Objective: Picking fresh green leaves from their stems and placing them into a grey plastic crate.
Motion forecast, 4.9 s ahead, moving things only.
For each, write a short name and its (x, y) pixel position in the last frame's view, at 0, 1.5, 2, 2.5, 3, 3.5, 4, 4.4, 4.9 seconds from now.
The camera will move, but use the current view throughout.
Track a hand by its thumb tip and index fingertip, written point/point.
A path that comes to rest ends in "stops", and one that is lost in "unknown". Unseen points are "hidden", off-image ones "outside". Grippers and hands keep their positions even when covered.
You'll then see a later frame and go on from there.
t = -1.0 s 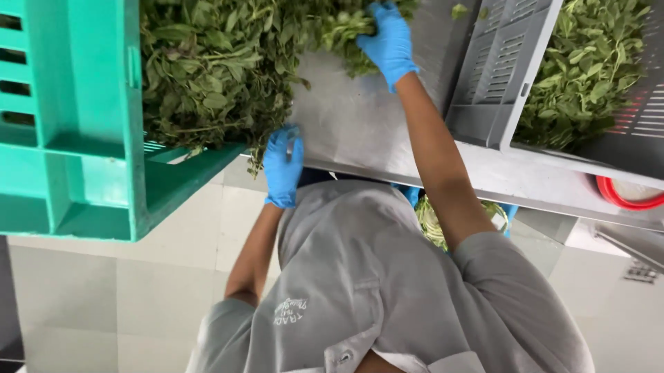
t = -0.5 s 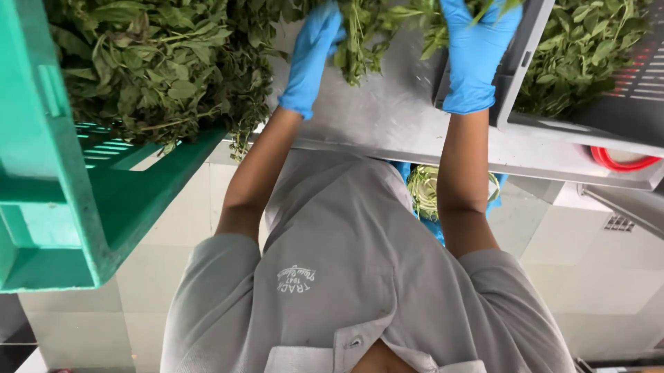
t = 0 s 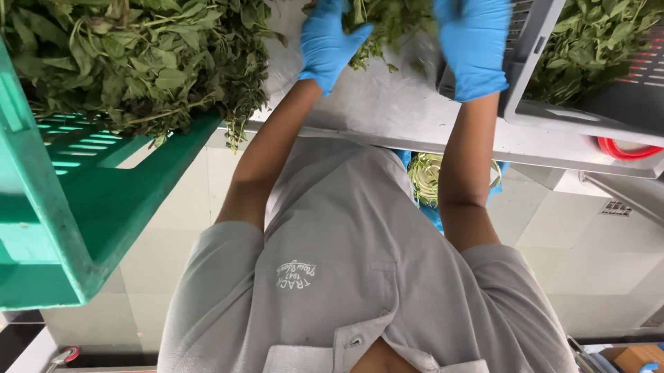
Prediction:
loose bunch of leafy greens: (384, 23) (380, 48) stops
branched leafy green sprig: hidden (348, 95) (360, 170) (357, 145) (366, 156) (445, 127) (424, 114) (429, 124) (422, 131)
right hand: (446, 1)/outside (387, 86)/(392, 79) (389, 125)/(392, 117) (407, 108)/(404, 109) (412, 118)/(411, 118) (511, 132)/(504, 127) (454, 125)/(461, 115) (489, 98)/(476, 101) (464, 131)/(465, 137)

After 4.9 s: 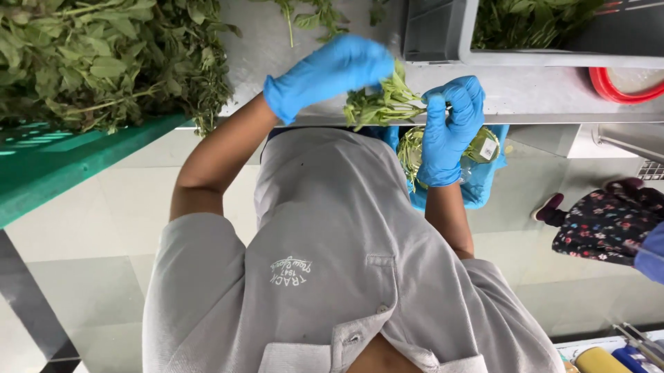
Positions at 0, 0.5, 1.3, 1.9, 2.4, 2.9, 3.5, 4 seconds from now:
branched leafy green sprig: (386, 102) (359, 144) (349, 82) (350, 103) (364, 96) (355, 107) (360, 110) (357, 120)
small tuft of green leaves: hidden hidden hidden hidden (312, 84) (324, 66) stops
left hand: (390, 73)/(396, 67) (365, 110)/(370, 112) (310, 69)/(307, 62) (342, 90)/(339, 78) (320, 70)/(317, 65) (347, 102)/(344, 91) (316, 86)/(315, 82) (343, 101)/(335, 105)
right hand: (426, 93)/(431, 100) (381, 125)/(378, 117) (380, 70)/(370, 83) (351, 96)/(352, 86) (372, 90)/(368, 74) (362, 102)/(361, 92) (365, 100)/(361, 91) (349, 107)/(348, 101)

